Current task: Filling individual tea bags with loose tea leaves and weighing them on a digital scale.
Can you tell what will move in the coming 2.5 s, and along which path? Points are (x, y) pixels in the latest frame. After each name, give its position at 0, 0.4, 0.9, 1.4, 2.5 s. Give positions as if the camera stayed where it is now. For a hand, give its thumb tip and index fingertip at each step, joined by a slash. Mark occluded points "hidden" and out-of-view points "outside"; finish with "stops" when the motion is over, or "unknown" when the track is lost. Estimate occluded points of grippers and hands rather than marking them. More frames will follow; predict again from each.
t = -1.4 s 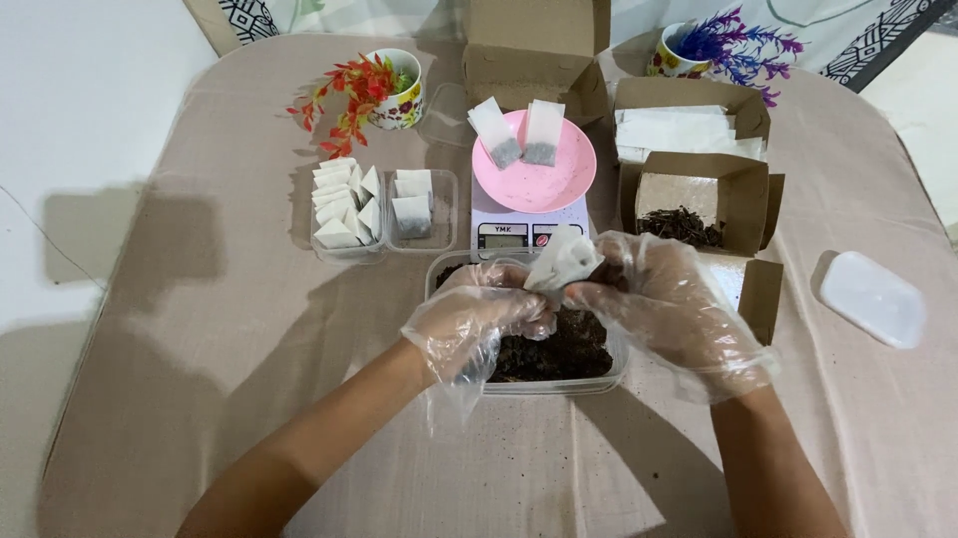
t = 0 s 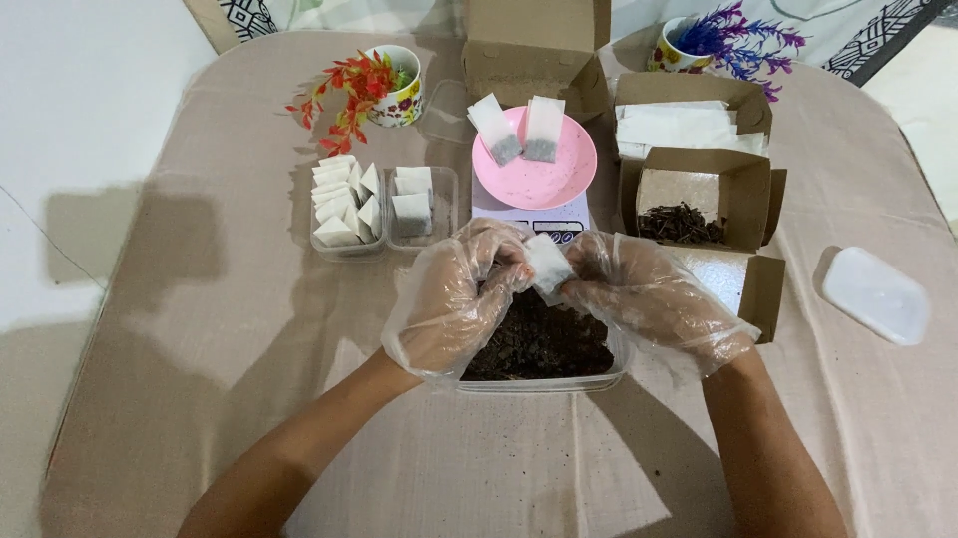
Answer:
white tea bag: (548, 265) (538, 265) (527, 261) (504, 253) (542, 263)
left hand: (528, 265)/(527, 266) (530, 257)/(519, 247) (527, 255)/(524, 256) (504, 240)/(514, 245) (537, 269)/(527, 262)
right hand: (562, 282)/(561, 289) (551, 306)/(538, 288) (564, 293)/(538, 283) (569, 307)/(547, 313) (542, 269)/(539, 256)

